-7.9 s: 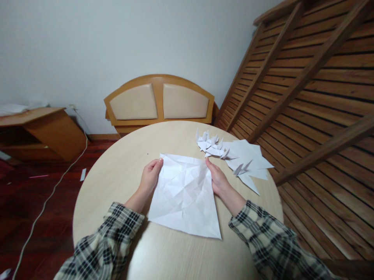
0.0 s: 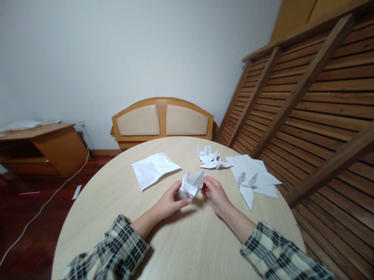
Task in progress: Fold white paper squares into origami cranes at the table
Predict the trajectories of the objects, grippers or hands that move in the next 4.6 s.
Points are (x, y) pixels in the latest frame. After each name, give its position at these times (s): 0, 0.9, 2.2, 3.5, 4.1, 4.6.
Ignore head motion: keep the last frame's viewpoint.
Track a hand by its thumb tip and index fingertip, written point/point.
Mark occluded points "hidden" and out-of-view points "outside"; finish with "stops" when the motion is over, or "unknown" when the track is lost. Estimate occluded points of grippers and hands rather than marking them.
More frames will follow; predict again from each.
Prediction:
white origami crane: (191, 186) (190, 188) (187, 181) (184, 180) (180, 177) (181, 179)
left hand: (192, 199)/(191, 182) (190, 195)/(190, 199) (183, 183)/(180, 180) (177, 178)/(176, 181) (174, 177)/(174, 178) (174, 177)/(173, 180)
right hand: (200, 177)/(202, 184) (194, 183)/(192, 185) (198, 189)/(194, 185) (196, 180)/(196, 185) (196, 183)/(194, 184) (187, 193)/(186, 186)

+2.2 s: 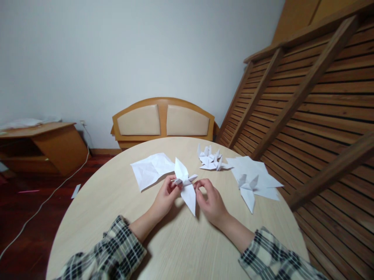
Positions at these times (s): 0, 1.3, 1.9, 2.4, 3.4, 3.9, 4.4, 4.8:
white origami crane: (186, 183) (184, 182) (180, 179) (180, 180) (191, 184) (198, 180) stops
left hand: (183, 185)/(180, 181) (177, 179)/(176, 182) (174, 178)/(173, 179) (174, 178)/(172, 181) (180, 181)/(177, 184) (190, 189)/(184, 191) (191, 191)/(194, 195) (196, 198)/(195, 194)
right hand: (198, 190)/(194, 187) (196, 182)/(196, 187) (196, 185)/(194, 185) (187, 194)/(186, 188) (197, 190)/(191, 188) (204, 180)/(198, 178) (206, 178)/(200, 179) (207, 178)/(201, 180)

